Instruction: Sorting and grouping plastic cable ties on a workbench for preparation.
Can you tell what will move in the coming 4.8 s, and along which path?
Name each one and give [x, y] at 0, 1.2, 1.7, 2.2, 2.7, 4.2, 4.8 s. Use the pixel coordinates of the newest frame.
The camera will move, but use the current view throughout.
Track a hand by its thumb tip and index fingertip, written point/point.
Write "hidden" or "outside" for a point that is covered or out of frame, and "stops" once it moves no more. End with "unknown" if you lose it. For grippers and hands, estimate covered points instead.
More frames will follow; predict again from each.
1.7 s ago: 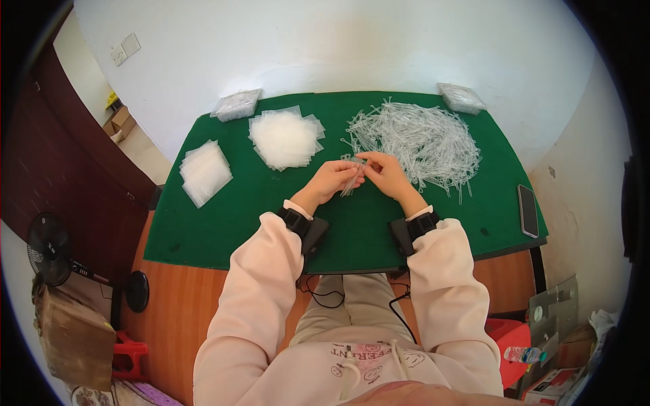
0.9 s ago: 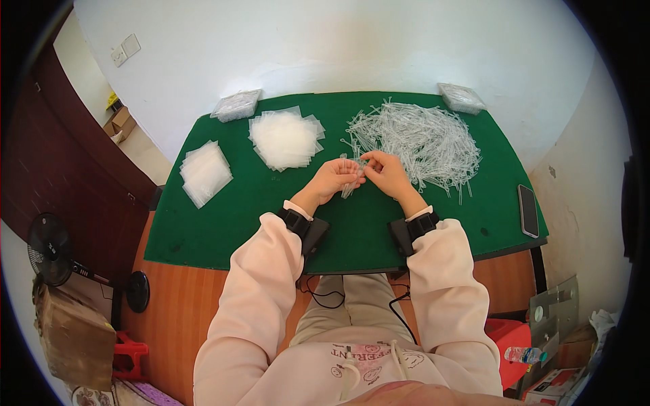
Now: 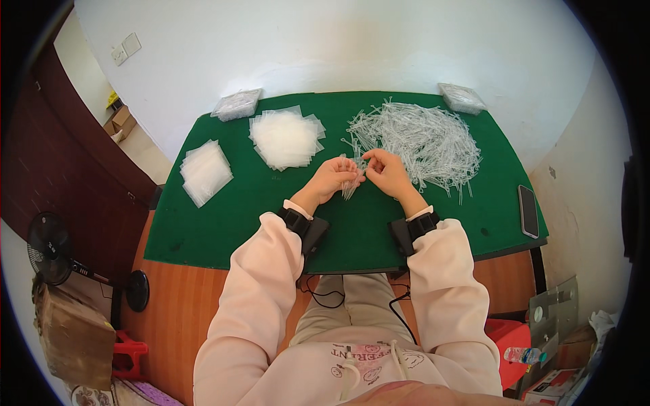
left hand: [356, 175]/[355, 171] [353, 167]/[360, 167] [357, 170]/[363, 169] [362, 176]/[366, 172] [356, 161]/[360, 164] [350, 161]/[358, 164] [362, 181]/[367, 178]
right hand: [369, 170]/[366, 160] [364, 169]/[366, 164] [365, 169]/[365, 160] [369, 163]/[369, 156] [386, 168]/[387, 166] [362, 179]/[357, 174] [364, 167]/[356, 149]

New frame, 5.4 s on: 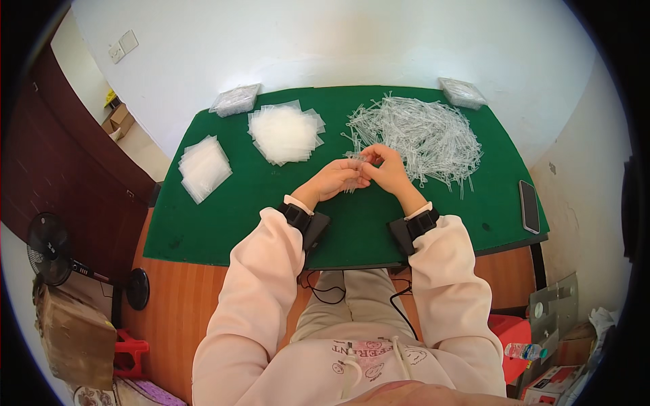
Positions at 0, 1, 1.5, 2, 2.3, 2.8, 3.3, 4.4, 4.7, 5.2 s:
bundle of clear cable ties: [352, 173] [350, 173] [351, 172] [350, 173] [350, 173] [351, 173] [350, 174] [339, 170] [337, 167] [327, 158]
left hand: [358, 172]/[369, 170] [358, 169]/[368, 169] [356, 166]/[367, 166] [359, 170]/[367, 169] [359, 170]/[365, 169] [359, 170]/[364, 170] [349, 162]/[363, 162] [350, 159]/[359, 156] [349, 154]/[356, 159] [330, 145]/[336, 154]
right hand: [363, 165]/[364, 156] [362, 166]/[358, 155] [362, 166]/[362, 155] [363, 167]/[362, 153] [363, 167]/[361, 151] [362, 167]/[359, 154] [363, 166]/[362, 157] [384, 178]/[382, 171] [385, 158]/[385, 155] [353, 169]/[353, 163]

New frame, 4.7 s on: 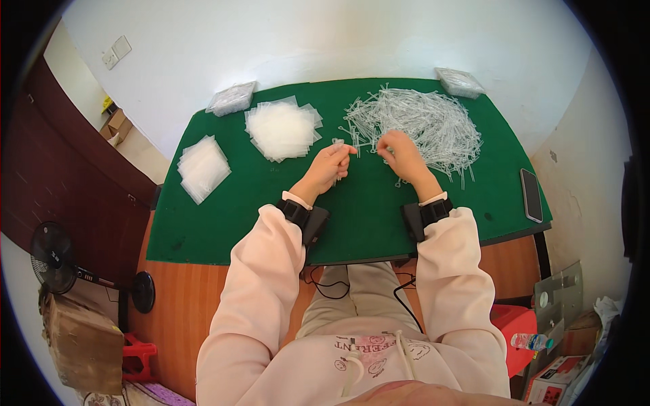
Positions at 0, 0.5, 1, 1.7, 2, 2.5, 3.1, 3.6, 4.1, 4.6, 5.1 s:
bundle of clear cable ties: [336, 161] [325, 153] [296, 178] [313, 182] [323, 181] [321, 169] [353, 172] [359, 170] [353, 176] [358, 188] [361, 191]
small clear zip bag: hidden hidden [300, 133] [391, 193] [384, 195] [371, 190] [363, 186] [361, 168] [354, 172] [360, 185] [362, 187]
left hand: [348, 148]/[355, 153] [328, 140]/[335, 149] [304, 159]/[307, 165] [318, 162]/[324, 168] [329, 160]/[335, 166] [310, 141]/[332, 144] [350, 150]/[352, 142] [354, 157]/[355, 142] [343, 149]/[345, 154] [354, 159]/[353, 161] [352, 163]/[350, 164]
right hand: [384, 151]/[384, 148] [352, 163]/[351, 157] [312, 138]/[311, 132] [361, 208]/[360, 188] [373, 208]/[372, 172] [361, 206]/[366, 164] [347, 199]/[358, 157] [353, 152]/[377, 122] [362, 154]/[364, 156] [359, 160]/[361, 159] [363, 162]/[364, 163]

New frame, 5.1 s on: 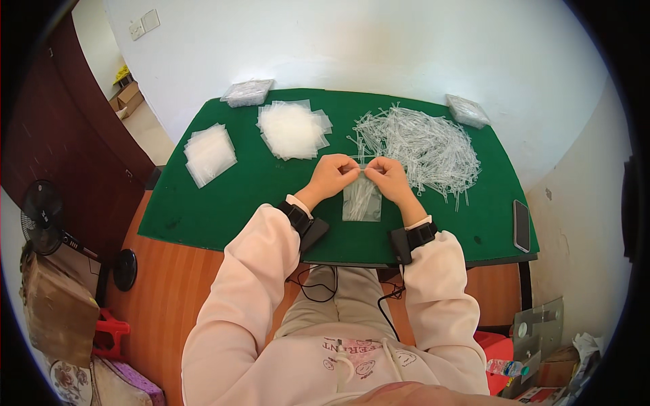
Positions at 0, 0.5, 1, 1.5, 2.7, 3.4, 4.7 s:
bundle of clear cable ties: [361, 199] [366, 203] [364, 193] [376, 195] [361, 205] [361, 203] hidden
small clear zip bag: [362, 196] [369, 199] [366, 189] [375, 192] [361, 203] [365, 201] [211, 167]
left hand: [356, 171]/[353, 172] [355, 173]/[352, 172] [348, 167]/[345, 168] [358, 171]/[362, 171] [354, 176]/[350, 177] [353, 180]/[350, 178] [213, 176]/[217, 177]
right hand: [366, 172]/[367, 173] [366, 173]/[368, 172] [382, 166]/[385, 166] [377, 165]/[375, 168] [365, 173]/[367, 176] [360, 180]/[362, 180] [375, 165]/[377, 168]

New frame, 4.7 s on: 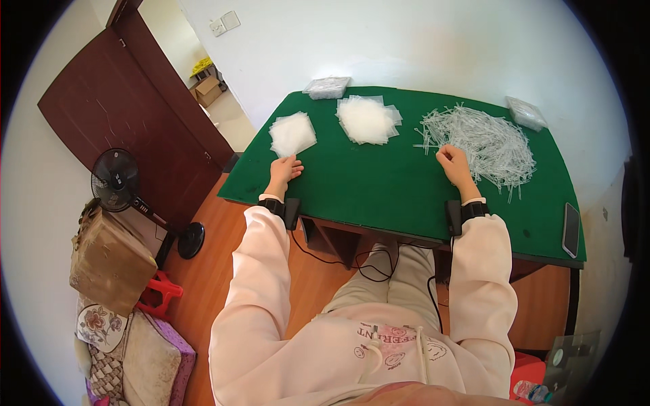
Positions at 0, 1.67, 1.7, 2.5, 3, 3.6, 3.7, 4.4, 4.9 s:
left hand: [295, 154]/[298, 156] [328, 183]/[328, 178] [329, 183]/[330, 179] [328, 187]/[328, 184] [326, 188]/[326, 186] [327, 185]/[327, 183] [332, 185]/[331, 184] [305, 155]/[299, 155] [305, 156]/[293, 150]
right hand: [438, 155]/[440, 158] [471, 209]/[475, 209] [473, 209]/[478, 210] [472, 219]/[475, 218] [472, 223]/[475, 220] [471, 221]/[474, 221] [474, 219]/[477, 219] [474, 225]/[476, 222] [473, 228]/[475, 225]

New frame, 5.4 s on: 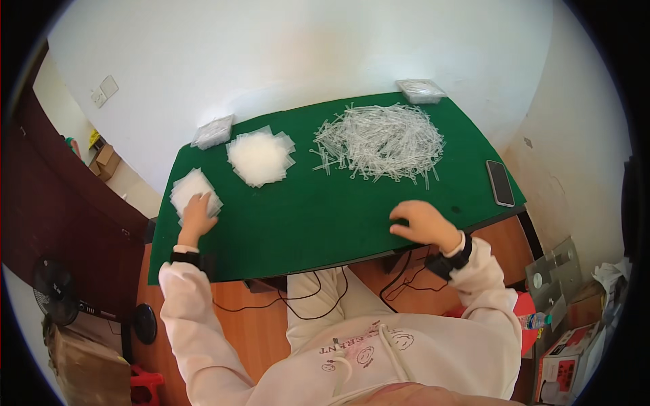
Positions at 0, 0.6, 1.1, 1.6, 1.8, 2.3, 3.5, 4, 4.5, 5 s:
small bunch of clear cable ties: hidden hidden [363, 153] [346, 162] [343, 160] [368, 152] [373, 156] [363, 157] stops
left hand: [213, 218]/[209, 192] [329, 170]/[325, 157] [328, 170]/[322, 169] [326, 159]/[322, 160] [344, 165]/[341, 165] [310, 160]/[306, 157] [350, 175]/[343, 171] [323, 174]/[319, 173] [354, 155]/[353, 161] [353, 162]/[348, 164]
right hand: [395, 229]/[397, 220] [351, 157]/[349, 151] [364, 154]/[364, 150] [346, 166]/[348, 164] [345, 153]/[340, 156] [372, 136]/[366, 141] [381, 137]/[373, 141] [367, 141]/[359, 146] stops

